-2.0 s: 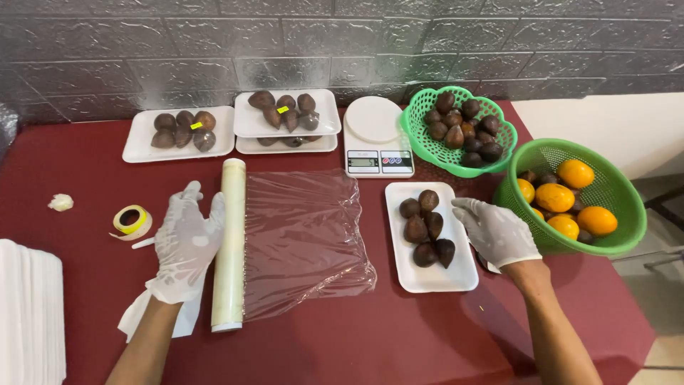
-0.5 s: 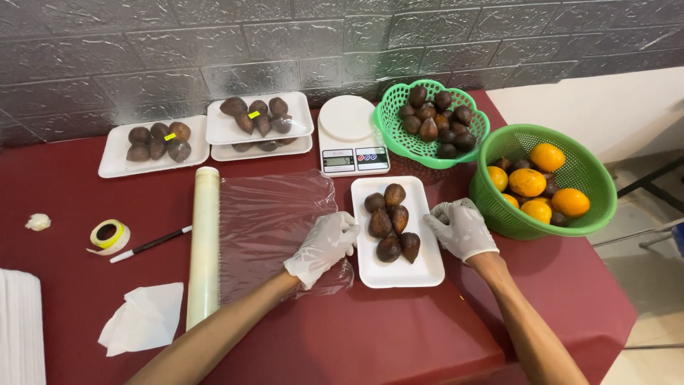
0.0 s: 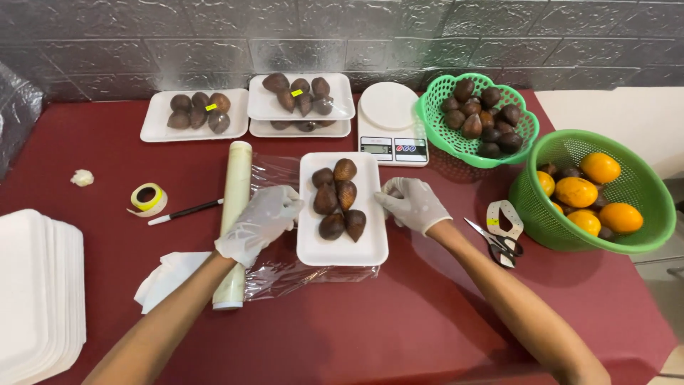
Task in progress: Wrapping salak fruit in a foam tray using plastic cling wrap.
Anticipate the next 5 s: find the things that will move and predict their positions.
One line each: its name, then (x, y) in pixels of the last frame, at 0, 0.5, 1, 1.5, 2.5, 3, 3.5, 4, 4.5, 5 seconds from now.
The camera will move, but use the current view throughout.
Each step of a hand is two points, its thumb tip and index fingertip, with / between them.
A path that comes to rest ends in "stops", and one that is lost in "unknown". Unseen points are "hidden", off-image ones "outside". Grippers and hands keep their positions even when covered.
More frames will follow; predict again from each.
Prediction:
white foam tray of salak fruit: (341, 209) (318, 212) stops
roll of cling wrap: (233, 224) (233, 224) (233, 224) (233, 224) (231, 222) (205, 216) (184, 217) (175, 216) (165, 219) (152, 218)
left hand: (298, 202)/(299, 202) (279, 209)/(278, 212) (283, 211)/(279, 213) (258, 190)/(241, 175) (248, 197)/(227, 188) (211, 172)/(220, 194) (202, 188)/(200, 195) (195, 194)/(189, 195) (179, 189)/(171, 183) (155, 181)/(168, 183)
right hand: (380, 198)/(383, 202) (356, 201)/(361, 205) (356, 205)/(362, 208) (325, 216)/(328, 166) (296, 244)/(283, 206) (294, 243)/(283, 205) (296, 244)/(283, 206) (294, 245)/(281, 206) (295, 241)/(273, 203) (294, 241)/(273, 201)

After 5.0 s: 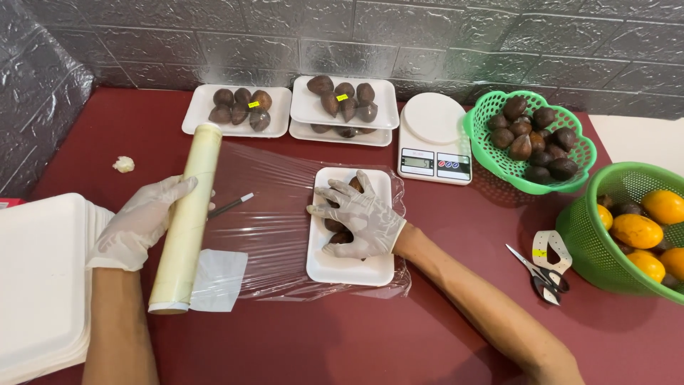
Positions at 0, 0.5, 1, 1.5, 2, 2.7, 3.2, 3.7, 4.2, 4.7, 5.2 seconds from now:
roll of cling wrap: (188, 217) (203, 201) (270, 183) (391, 201) (416, 216) (416, 220) (419, 223) stops
left hand: (195, 180)/(206, 182) (213, 157)/(221, 161) (291, 136)/(275, 138) (426, 175)/(379, 156) (359, 149)/(351, 136) (328, 165)/(324, 154) (327, 164)/(331, 158) (362, 154)/(373, 149) (389, 168)/(397, 173) (373, 185)/(380, 168) (342, 342)/(341, 290)
right hand: (326, 253)/(308, 209) (329, 252)/(309, 210) (328, 234)/(328, 174) (400, 178)/(385, 192) (394, 215)/(401, 218) (394, 219)/(404, 218) (400, 223)/(424, 197) (403, 225)/(425, 200) (401, 225)/(426, 199) (402, 226)/(426, 202) (406, 227)/(423, 202)

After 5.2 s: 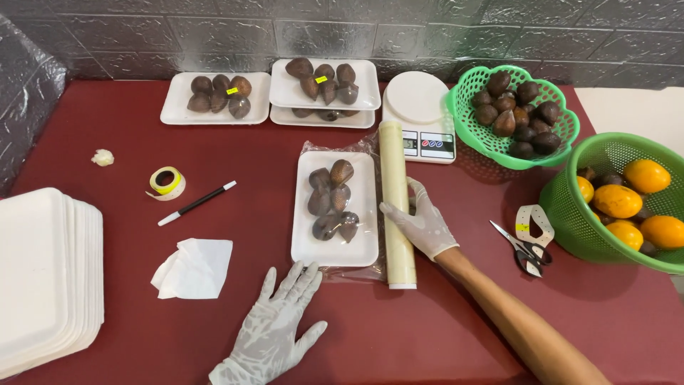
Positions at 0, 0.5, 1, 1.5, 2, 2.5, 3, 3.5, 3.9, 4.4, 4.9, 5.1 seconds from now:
left hand: (324, 321)/(320, 271) (324, 315)/(323, 272) (370, 322)/(331, 270) (398, 327)/(381, 273) (383, 280)/(385, 271) (307, 181)/(292, 180) (299, 178)/(287, 176) (305, 184)/(301, 190) (305, 180)/(302, 188) (300, 181)/(302, 190) (297, 196)/(287, 189) (318, 197)/(319, 179)

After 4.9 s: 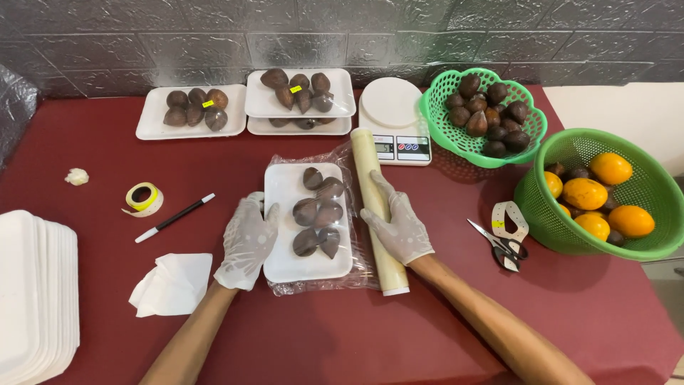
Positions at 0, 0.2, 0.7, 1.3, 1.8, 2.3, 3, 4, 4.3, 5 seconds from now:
left hand: (276, 206)/(267, 200) (297, 206)/(297, 188) (346, 211)/(355, 187) (343, 207)/(348, 197) (334, 193)/(349, 176) (341, 206)/(353, 194) (340, 269)/(339, 259) (333, 222)/(350, 207) (334, 167)/(340, 160) (322, 164)/(333, 157)
right hand: (362, 210)/(375, 176) (368, 212)/(371, 176) (372, 215)/(371, 191) (371, 223)/(366, 202) (368, 225)/(368, 195) stops

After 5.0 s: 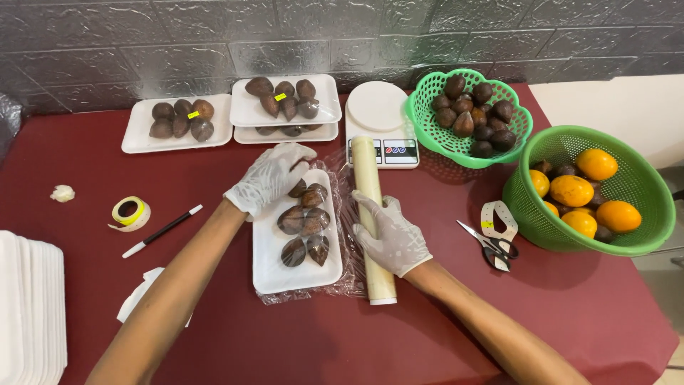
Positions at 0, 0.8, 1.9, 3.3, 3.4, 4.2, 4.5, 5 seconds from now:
white foam tray of salak fruit: (296, 232) (299, 258) (308, 282) stops
roll of cling wrap: (372, 219) (372, 222) (313, 195) (311, 196) (310, 196) (309, 195) (322, 195) (322, 197)
left hand: (309, 171)/(320, 164) (263, 205)/(272, 196) (295, 235)/(298, 233) (312, 223)/(321, 219) (294, 208)/(305, 199) (262, 190)/(266, 173) stops
right hand: (356, 231)/(356, 198) (360, 238)/(367, 179) (333, 217)/(318, 183) (334, 215)/(318, 182) (338, 216)/(323, 181) (345, 212)/(336, 178) (413, 194)/(410, 181) (494, 266)/(492, 254)

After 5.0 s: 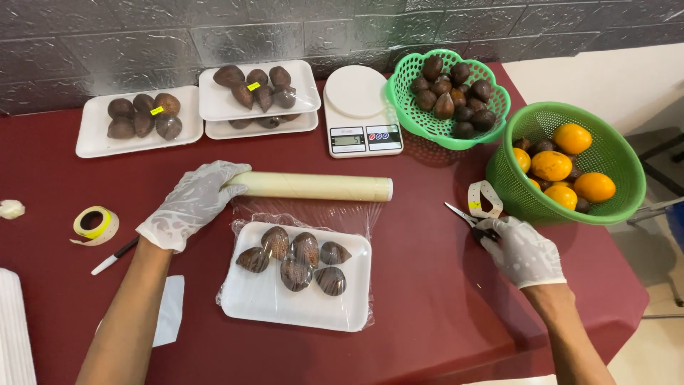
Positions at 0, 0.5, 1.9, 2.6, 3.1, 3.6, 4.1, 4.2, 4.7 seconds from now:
black-handled scissors: (478, 225) (472, 219) (409, 204) (402, 202) (408, 202) (400, 203) (398, 202) (398, 202) (389, 202)
right hand: (484, 241)/(481, 230) (480, 236)/(475, 212) (415, 209)/(407, 196) (410, 209)/(401, 195) (417, 207)/(409, 195) (408, 209)/(400, 196) (407, 210)/(399, 197) (408, 209)/(399, 195) (400, 212)/(391, 199)

